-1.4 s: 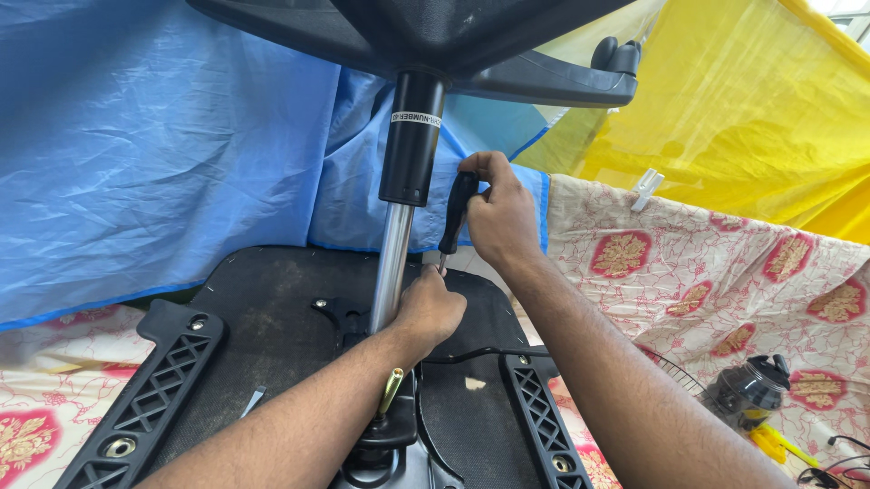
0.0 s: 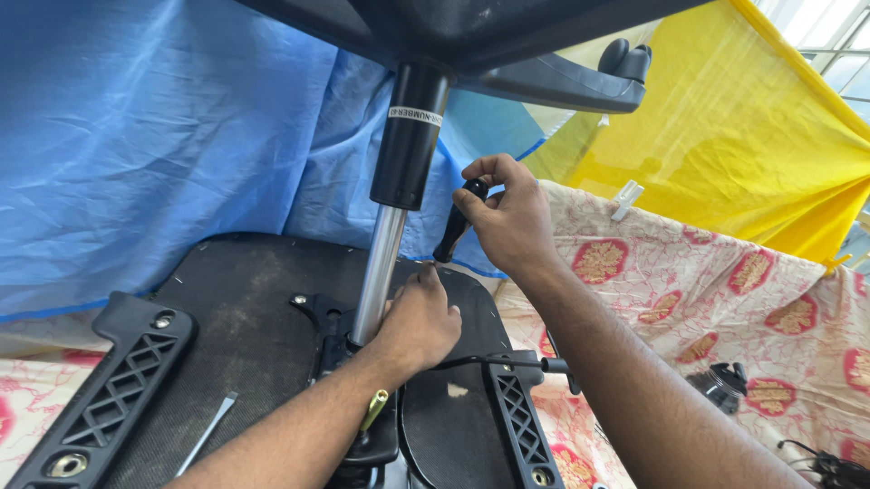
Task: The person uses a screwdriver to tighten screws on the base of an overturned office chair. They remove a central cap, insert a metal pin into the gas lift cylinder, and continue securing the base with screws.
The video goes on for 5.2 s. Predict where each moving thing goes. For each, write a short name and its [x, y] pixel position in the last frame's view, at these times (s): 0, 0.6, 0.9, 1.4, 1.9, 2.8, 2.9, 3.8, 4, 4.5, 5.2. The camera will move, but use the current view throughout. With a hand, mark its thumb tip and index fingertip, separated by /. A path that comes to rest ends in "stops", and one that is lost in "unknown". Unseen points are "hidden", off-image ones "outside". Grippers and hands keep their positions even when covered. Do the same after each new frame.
black-handled screwdriver: [451, 234] [444, 241] [444, 247] [459, 265] [442, 257] [442, 261] [443, 261] [444, 260] [446, 242] [443, 239] [441, 254]
left hand: [452, 310]/[421, 263] [448, 280]/[436, 266] [452, 277]/[435, 265] [442, 287]/[442, 253] [427, 299]/[425, 284] [425, 315]/[413, 284] [423, 314]/[412, 280] [423, 309]/[411, 278] [422, 311]/[410, 276] [420, 310]/[407, 277] [420, 309]/[411, 289]
right hand: [458, 196]/[470, 176] [453, 197]/[467, 187] [454, 199]/[469, 190] [458, 208]/[467, 202] [449, 207]/[461, 206] [444, 219]/[455, 214] [446, 219]/[455, 213] [442, 212]/[454, 207] [451, 195]/[465, 193] [446, 191]/[458, 188] [449, 203]/[460, 202]

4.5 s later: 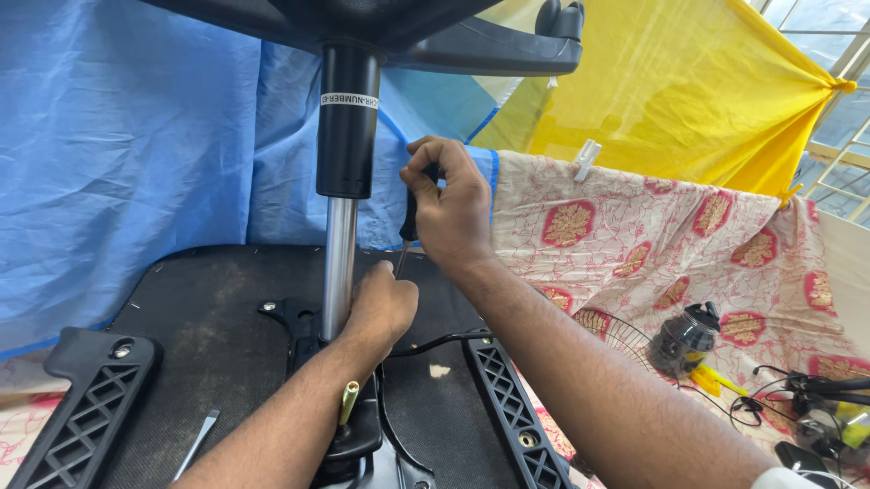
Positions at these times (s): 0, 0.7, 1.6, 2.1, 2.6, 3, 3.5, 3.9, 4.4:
black-handled screwdriver: [409, 224] [410, 240] [465, 215] [503, 228] [439, 260] [455, 239] [503, 189] [522, 240] [492, 268]
small metal screw: hidden hidden hidden hidden hidden [386, 323] [376, 281] [261, 432] hidden
left hand: [398, 299]/[382, 268] [398, 297]/[387, 279] [397, 334]/[401, 314] [419, 303]/[436, 285] [398, 317]/[420, 289] [300, 327]/[314, 298] [389, 293]/[392, 266] [285, 449]/[282, 402] [254, 487]/[256, 438]
right hand: [406, 176]/[417, 171] [411, 187]/[422, 185] [478, 144]/[490, 138] [522, 133]/[530, 129] [465, 195]/[471, 193] [493, 158]/[502, 156] [597, 81]/[619, 80] [600, 142]/[621, 138] [552, 160]/[572, 159]

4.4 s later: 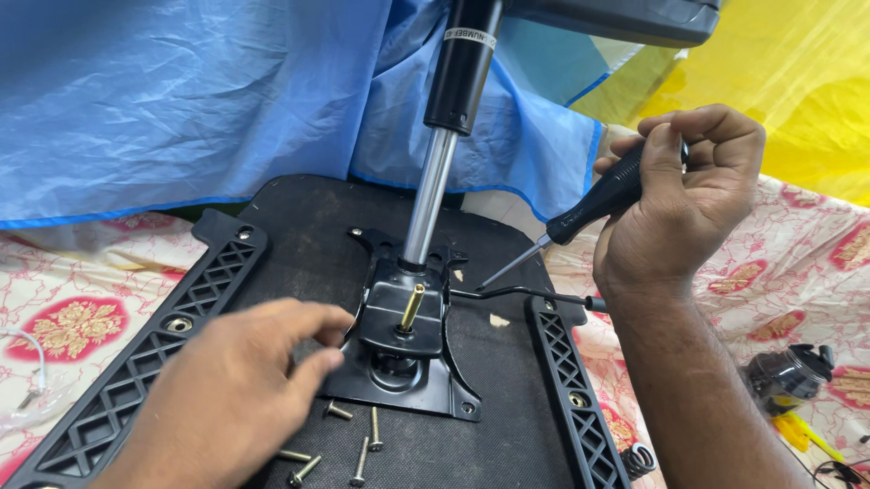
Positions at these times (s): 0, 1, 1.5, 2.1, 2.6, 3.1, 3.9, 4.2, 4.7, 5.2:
black-handled screwdriver: [578, 219] [552, 296] [555, 224] [385, 153] [331, 148] [331, 142] [371, 146] [370, 148] [360, 155] [365, 146]
left hand: [334, 353]/[340, 320] [371, 468]/[372, 446] [358, 298]/[351, 281] [337, 238]/[344, 222] [344, 216]/[355, 215] [343, 212]/[353, 219] [347, 221]/[362, 218] [348, 222]/[359, 220] [346, 226]/[354, 226] [342, 219]/[351, 223]
right hand: [669, 115]/[692, 117] [596, 221]/[617, 217] [591, 165]/[632, 137] [385, 127]/[409, 79] [342, 124]/[347, 80] [337, 105]/[346, 62] [384, 102]/[393, 72] [374, 104]/[380, 91] [352, 133]/[362, 121] [344, 65]/[370, 66]

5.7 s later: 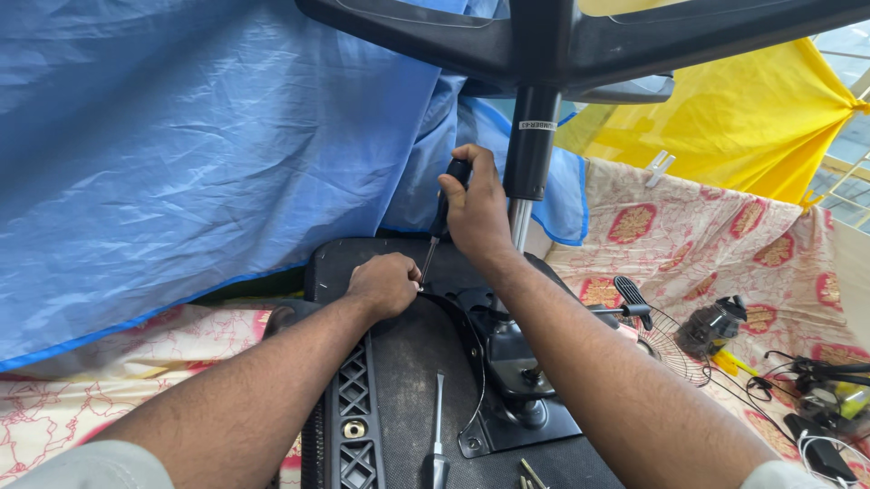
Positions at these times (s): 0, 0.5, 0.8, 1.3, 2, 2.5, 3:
right hand: [442, 180]/[459, 154] [436, 181]/[444, 157] [451, 182]/[442, 149] [454, 184]/[448, 155] [442, 175]/[444, 153] [416, 185]/[429, 172] [452, 184]/[443, 165]

